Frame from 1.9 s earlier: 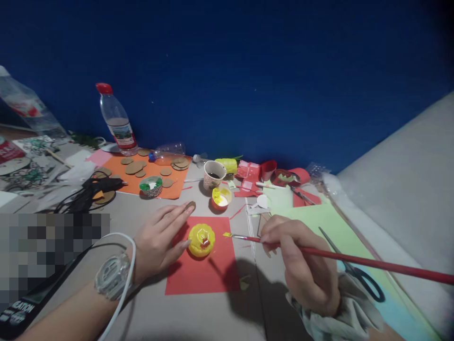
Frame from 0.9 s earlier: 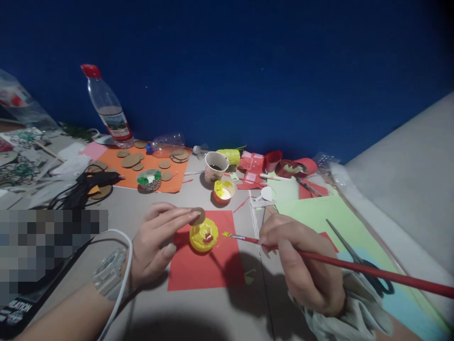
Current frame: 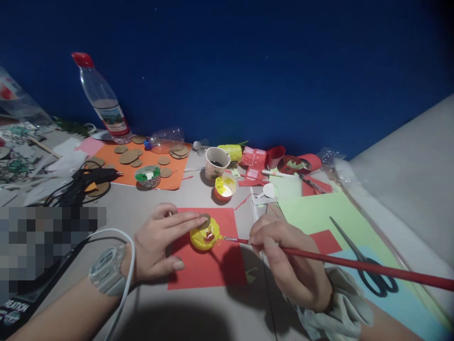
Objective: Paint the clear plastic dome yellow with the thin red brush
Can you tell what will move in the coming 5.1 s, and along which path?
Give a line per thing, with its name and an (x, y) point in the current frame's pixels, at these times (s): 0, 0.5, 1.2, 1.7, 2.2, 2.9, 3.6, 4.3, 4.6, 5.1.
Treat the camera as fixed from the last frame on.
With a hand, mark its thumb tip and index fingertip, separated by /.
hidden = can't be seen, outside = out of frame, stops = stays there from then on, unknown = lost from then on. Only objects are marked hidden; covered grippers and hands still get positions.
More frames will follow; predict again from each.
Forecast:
thin red paintbrush: (337, 261) (336, 263) (325, 276) (322, 251) (317, 222) (311, 222) (306, 212) (313, 207) (322, 208) (312, 276)
left hand: (186, 268)/(205, 220) (183, 279)/(204, 221) (177, 283)/(202, 219) (177, 285)/(202, 219) (174, 284)/(202, 219) (171, 285)/(201, 219) (174, 281)/(201, 219) (184, 291)/(210, 227) (189, 292)/(211, 228) (193, 291)/(211, 229)
right hand: (262, 243)/(257, 254) (260, 245)/(256, 256) (236, 235)/(231, 245) (239, 234)/(235, 244) (245, 221)/(239, 230) (244, 222)/(239, 230) (249, 213)/(243, 225) (269, 198)/(256, 210) (294, 194)/(286, 214) (243, 244)/(241, 259)

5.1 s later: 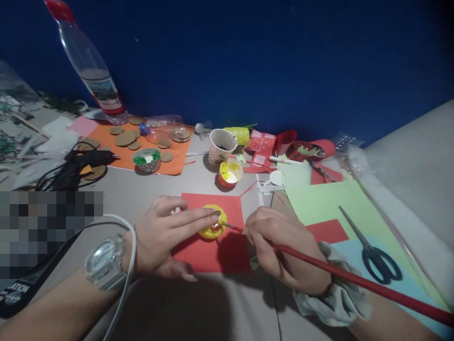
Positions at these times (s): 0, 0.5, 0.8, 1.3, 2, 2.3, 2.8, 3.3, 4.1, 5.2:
thin red paintbrush: (337, 271) (334, 275) (330, 257) (325, 258) (324, 273) (327, 269) (326, 266) (324, 272) (324, 269) (302, 278)
right hand: (252, 233)/(251, 249) (248, 238)/(245, 253) (248, 231)/(246, 244) (251, 233)/(250, 245) (252, 235)/(249, 251) (256, 235)/(254, 249) (260, 238)/(261, 257) (256, 237)/(253, 254) (259, 236)/(255, 252) (247, 238)/(242, 257)

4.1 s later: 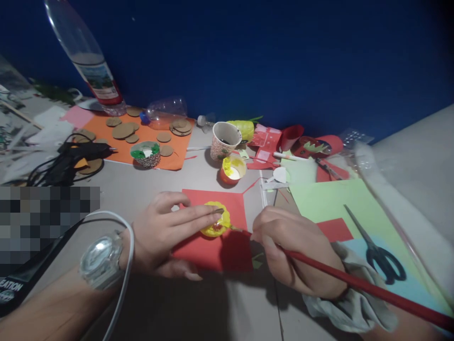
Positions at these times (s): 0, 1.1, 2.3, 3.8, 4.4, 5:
thin red paintbrush: (340, 276) (315, 285) (298, 291) (283, 314) (261, 323) (274, 308)
left hand: (198, 279)/(220, 210) (199, 274)/(219, 214) (198, 271)/(218, 213) (196, 283)/(218, 215) (185, 314)/(217, 213) (183, 309)/(219, 214)
right hand: (265, 236)/(263, 254) (252, 239)/(247, 259) (250, 250)/(247, 267) (223, 285)/(230, 270) (215, 270)/(226, 278) (221, 276)/(223, 267)

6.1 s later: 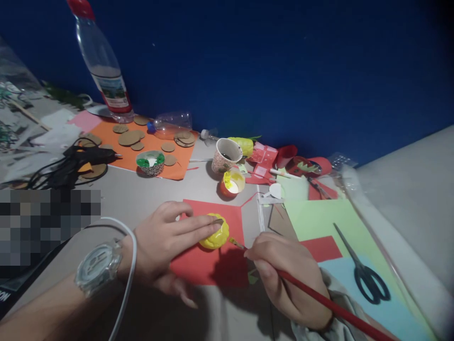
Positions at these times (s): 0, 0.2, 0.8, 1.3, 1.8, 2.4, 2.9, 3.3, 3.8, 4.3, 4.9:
thin red paintbrush: (319, 297) (319, 297) (331, 298) (299, 312) (311, 304) (337, 264) (346, 240) (351, 206) (360, 195) (368, 199) (361, 190)
yellow-painted plastic dome: (214, 231) (214, 232) (215, 231) (216, 231) (216, 231) (217, 230) (216, 231) (220, 230) (220, 231) (221, 231) (224, 230)
red square paper sheet: (211, 250) (211, 250) (211, 250) (213, 251) (214, 251) (216, 250) (216, 250) (220, 250) stops
left hand: (194, 314)/(219, 225) (195, 313)/(219, 225) (195, 312)/(219, 226) (195, 309)/(219, 225) (196, 302)/(219, 225) (198, 301)/(218, 225) (193, 294)/(219, 223) (182, 290)/(220, 222) (190, 291)/(217, 226) (188, 290)/(218, 226) (174, 293)/(217, 225)
right hand: (258, 257)/(249, 267) (257, 257)/(243, 262) (264, 258)/(253, 271) (255, 277)/(242, 284) (263, 269)/(249, 278) (260, 235)/(254, 249) (277, 221)/(268, 233) (270, 205)/(261, 223) (267, 201)/(261, 220) (278, 197)/(268, 216) (263, 202)/(258, 220)

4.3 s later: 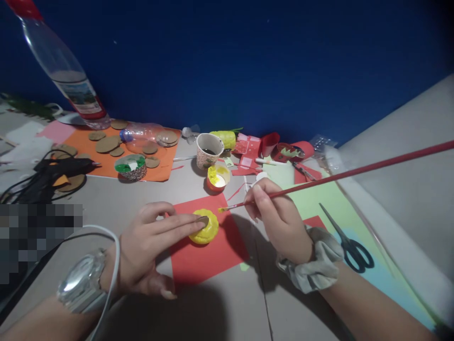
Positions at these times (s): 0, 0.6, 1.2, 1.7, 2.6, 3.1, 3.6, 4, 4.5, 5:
thin red paintbrush: (333, 177) (325, 169) (322, 191) (319, 189) (321, 170) (332, 159) (340, 165) (335, 169) (332, 155) (328, 192)
yellow-painted plastic dome: (203, 227) (202, 226) (207, 220) (207, 220) (213, 219) (216, 219) stops
red square paper sheet: (206, 246) (206, 246) (206, 246) (206, 246) (206, 246) (210, 238) stops
left hand: (169, 290)/(201, 223) (145, 297)/(198, 221) (154, 285)/(197, 218) (157, 281)/(196, 217) (189, 234)/(194, 203) (198, 267)/(211, 213) (197, 267)/(210, 215) (197, 266)/(211, 214) (168, 269)/(202, 210) (184, 311)/(210, 226)
right hand: (255, 186)/(249, 206) (241, 193)/(240, 211) (247, 195)/(245, 212) (249, 194)/(247, 211) (257, 183)/(254, 202) (257, 180)/(254, 200) (255, 182)/(253, 202) (253, 185)/(251, 204) (252, 179)/(252, 198) (245, 195)/(246, 209)

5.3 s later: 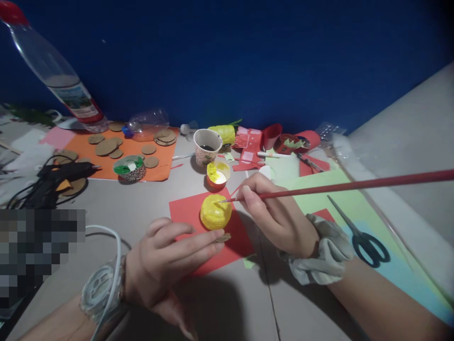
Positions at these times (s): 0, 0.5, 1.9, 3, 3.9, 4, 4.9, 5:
thin red paintbrush: (333, 188) (333, 232) (328, 155) (336, 160) (339, 169) (338, 164) stops
yellow-painted plastic dome: (216, 212) (214, 218) (213, 217) (216, 207) (222, 209) (223, 209) (224, 208) (226, 208)
left hand: (195, 339)/(223, 241) (201, 326)/(221, 243) (202, 315)/(217, 243) (198, 284)/(212, 220) (201, 264)/(208, 213) stops
right hand: (243, 190)/(243, 202) (236, 207)/(242, 219) (245, 182)/(249, 203) (244, 181)/(248, 200) (248, 184)/(249, 203) (251, 181)/(250, 201) (254, 178)/(255, 199) (257, 178)/(256, 198)

